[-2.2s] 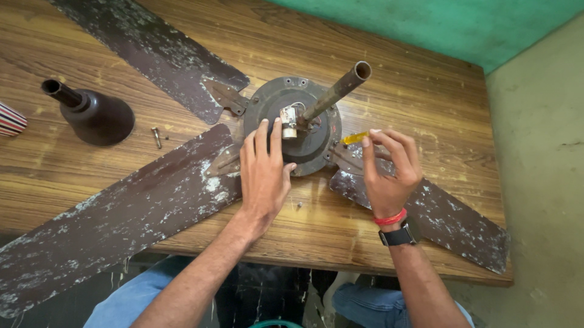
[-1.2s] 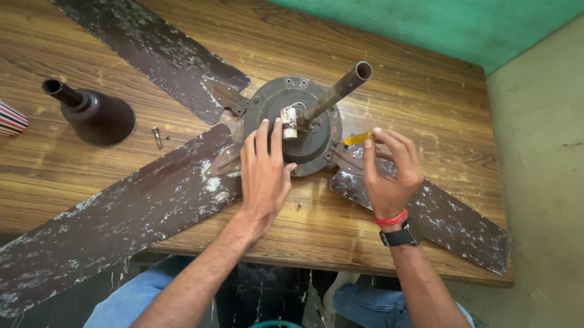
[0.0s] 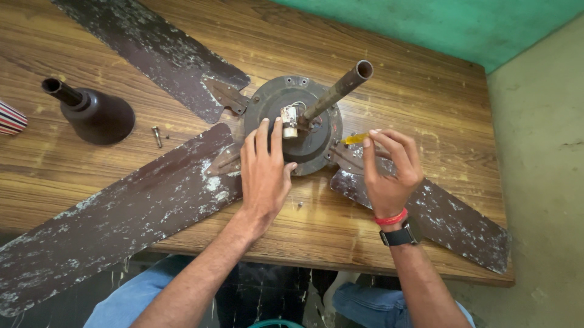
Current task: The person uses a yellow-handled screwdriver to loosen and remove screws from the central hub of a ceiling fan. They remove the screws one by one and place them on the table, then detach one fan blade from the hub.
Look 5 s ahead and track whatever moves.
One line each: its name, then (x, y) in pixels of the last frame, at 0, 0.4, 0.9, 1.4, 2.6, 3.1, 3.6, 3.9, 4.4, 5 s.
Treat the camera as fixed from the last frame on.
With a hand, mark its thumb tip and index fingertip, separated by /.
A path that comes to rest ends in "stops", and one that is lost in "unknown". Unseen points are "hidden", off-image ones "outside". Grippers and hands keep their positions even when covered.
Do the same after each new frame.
left hand: (293, 166)/(276, 121) (293, 166)/(276, 121) (293, 166)/(276, 121) (293, 167)/(276, 121) (294, 167)/(277, 122) (293, 166)/(276, 121) (293, 167)/(277, 121) (293, 165)/(276, 121) (282, 159)/(282, 126) (332, 198)/(330, 159)

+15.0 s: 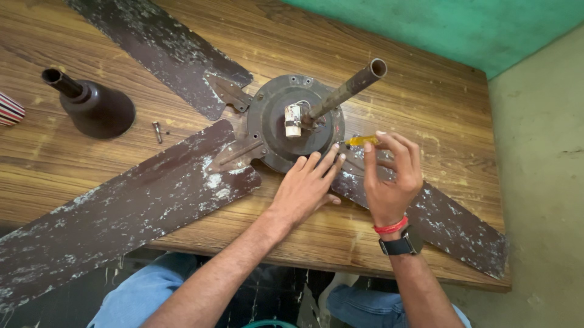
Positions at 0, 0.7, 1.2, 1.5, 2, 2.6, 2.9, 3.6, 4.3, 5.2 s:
yellow-handled screwdriver: (360, 140) (361, 139) (362, 140) (362, 139) (362, 139) (374, 155) (355, 157) (346, 169) hidden hidden
left hand: (337, 204)/(339, 155) (337, 203)/(339, 154) (337, 202)/(339, 154) (337, 203)/(339, 154) (338, 204)/(339, 155) (337, 204)/(339, 153) (333, 203)/(335, 155) (310, 165)/(320, 149) (296, 163)/(310, 146) (320, 167)/(317, 161)
right hand: (368, 144)/(378, 132) (372, 144)/(379, 130) (373, 143)/(380, 131) (370, 144)/(380, 131) (375, 142)/(380, 129) (371, 141)/(358, 129) (340, 144)/(336, 130) (327, 163)/(327, 154) (307, 200)/(303, 193) (310, 201)/(306, 195)

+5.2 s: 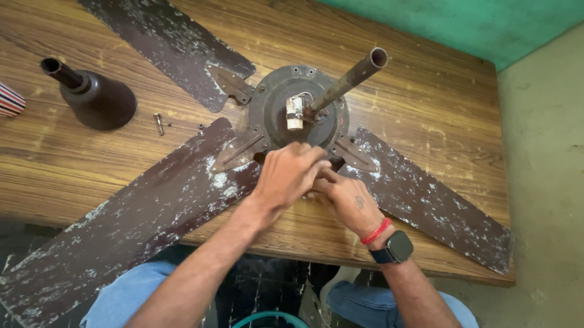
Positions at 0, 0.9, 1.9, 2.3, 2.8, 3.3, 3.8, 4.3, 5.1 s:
yellow-handled screwdriver: hidden (328, 187) (356, 171) (353, 174) (336, 188) (329, 193) (324, 194) (324, 196) (338, 183)
left hand: (326, 163)/(322, 157) (310, 208)/(310, 192) (322, 197)/(328, 195) (313, 199)/(325, 196) (294, 191)/(302, 192) (302, 187)/(309, 179) (299, 188)/(302, 189) (297, 186)/(300, 188) (300, 182)/(305, 178)
right hand: (315, 197)/(311, 191) (325, 193)/(319, 178) (338, 166)/(341, 158) (337, 171)/(338, 160) (326, 192)/(322, 182) (320, 197)/(319, 185) (317, 199)/(312, 185) (320, 199)/(314, 185) (327, 185)/(325, 171)

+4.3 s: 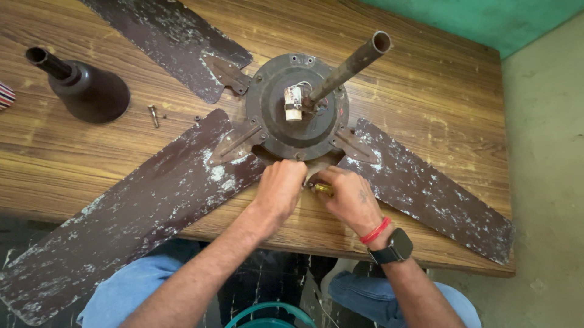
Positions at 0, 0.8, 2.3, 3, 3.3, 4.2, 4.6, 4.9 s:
yellow-handled screwdriver: (322, 189) (336, 175) (357, 133) (383, 162) (376, 172) (348, 179) (331, 185) (331, 185)
worn brown fan blade: (431, 191) (431, 191) (444, 184) stops
left hand: (295, 179)/(298, 181) (298, 175)/(303, 171) (249, 179)/(249, 101) (237, 175)/(227, 105) (235, 175)/(235, 102) (235, 173)/(235, 107) stops
right hand: (318, 192)/(312, 178) (326, 178)/(323, 164) (348, 135)/(346, 116) (364, 172)/(375, 165) (359, 186)/(366, 172) (334, 182)/(331, 174) (315, 194)/(314, 184) (315, 192)/(314, 182)

